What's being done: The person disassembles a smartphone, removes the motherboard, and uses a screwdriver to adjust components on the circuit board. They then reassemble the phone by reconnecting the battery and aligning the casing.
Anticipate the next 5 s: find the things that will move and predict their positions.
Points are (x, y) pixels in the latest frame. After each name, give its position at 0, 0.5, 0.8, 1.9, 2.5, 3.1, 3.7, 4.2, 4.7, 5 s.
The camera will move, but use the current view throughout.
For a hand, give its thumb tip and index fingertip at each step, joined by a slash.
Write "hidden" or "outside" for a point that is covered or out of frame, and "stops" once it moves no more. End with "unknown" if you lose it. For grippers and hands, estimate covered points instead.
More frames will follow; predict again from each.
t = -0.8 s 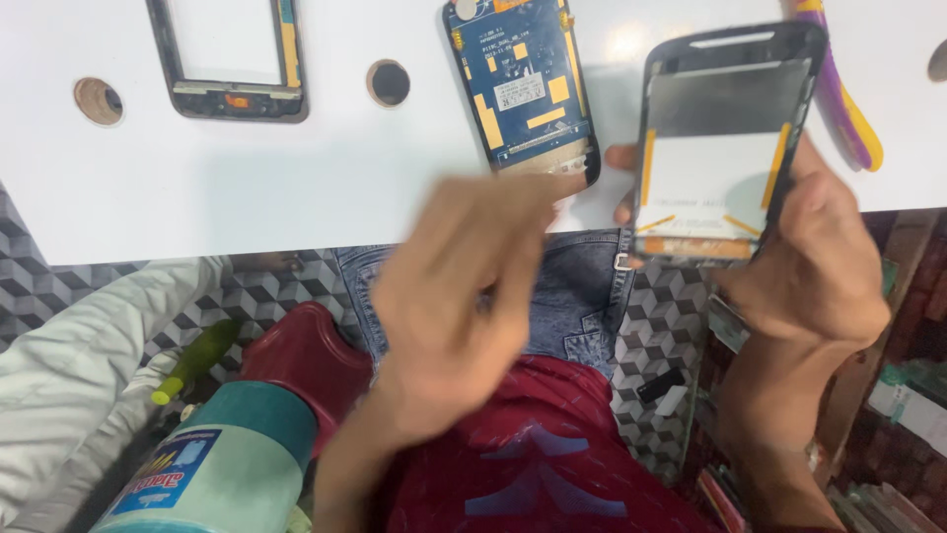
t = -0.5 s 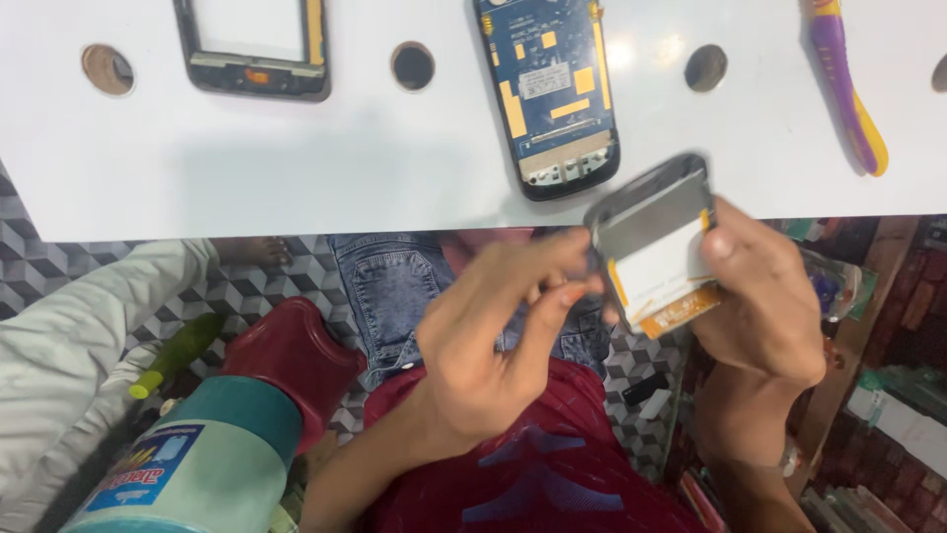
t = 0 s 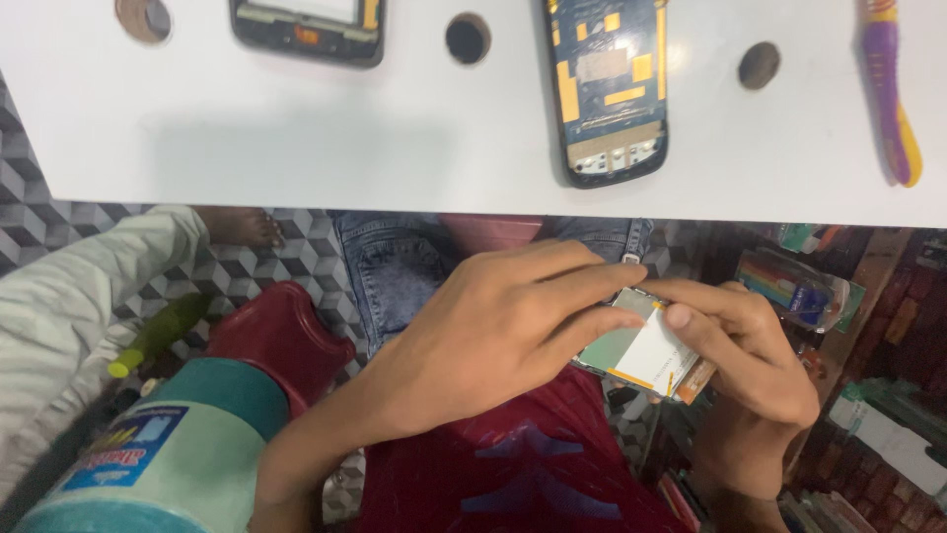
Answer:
phone front frame with display panel: (639, 343) (632, 351) (633, 353) (595, 295) (603, 284) (592, 279) (579, 269) (578, 259) (605, 289) (606, 297)
small blue-grey side button strip: hidden hidden hidden hidden hidden (561, 259) (558, 271) (566, 272) (679, 284) (658, 290)
left hand: (626, 321)/(636, 272) (574, 315)/(577, 291) (580, 311)/(577, 302) (571, 348)/(586, 200) (566, 309)/(589, 271) (558, 266)/(560, 235) (552, 284)/(550, 240) (553, 286)/(555, 239) (552, 293)/(566, 254) (554, 299)/(571, 266)
right hand: (673, 309)/(629, 293) (642, 317)/(603, 297) (646, 316)/(609, 297) (704, 382)/(732, 230) (629, 320)/(673, 257) (665, 340)/(642, 280) (616, 291)/(653, 247) (573, 287)/(596, 274) (675, 305)/(697, 285) (666, 326)/(691, 314)

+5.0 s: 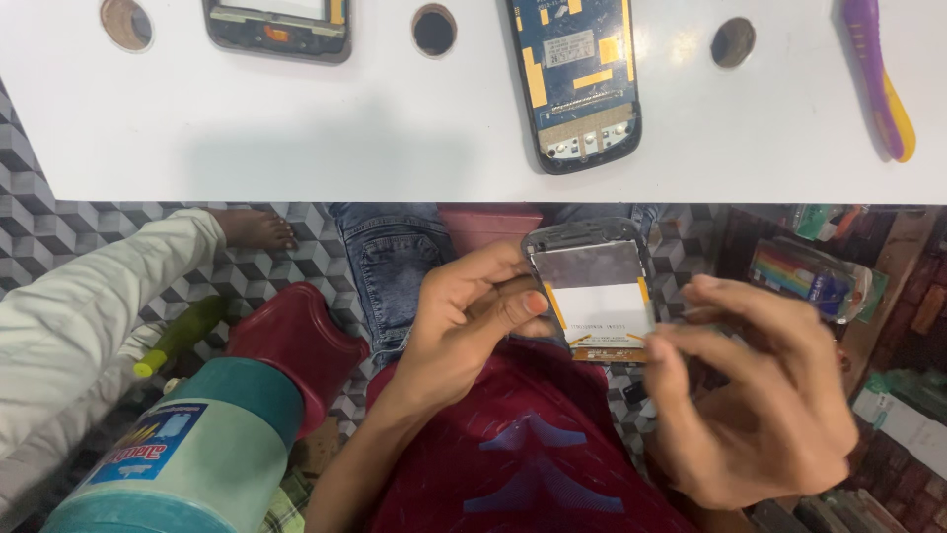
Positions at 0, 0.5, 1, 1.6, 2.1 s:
phone front frame with display panel: (595, 292) (589, 262) (595, 270) (591, 278) (592, 285)
small blue-grey side button strip: (644, 282) (610, 293) (579, 303) (581, 335) (584, 364)
left hand: (541, 294)/(560, 261) (570, 313)/(553, 198) (573, 320)/(558, 215) (581, 322)/(555, 217) (573, 334)/(568, 231)
right hand: (653, 319)/(676, 306) (588, 294)/(599, 288) (606, 309)/(613, 284) (597, 342)/(602, 313) (595, 355)/(603, 331)

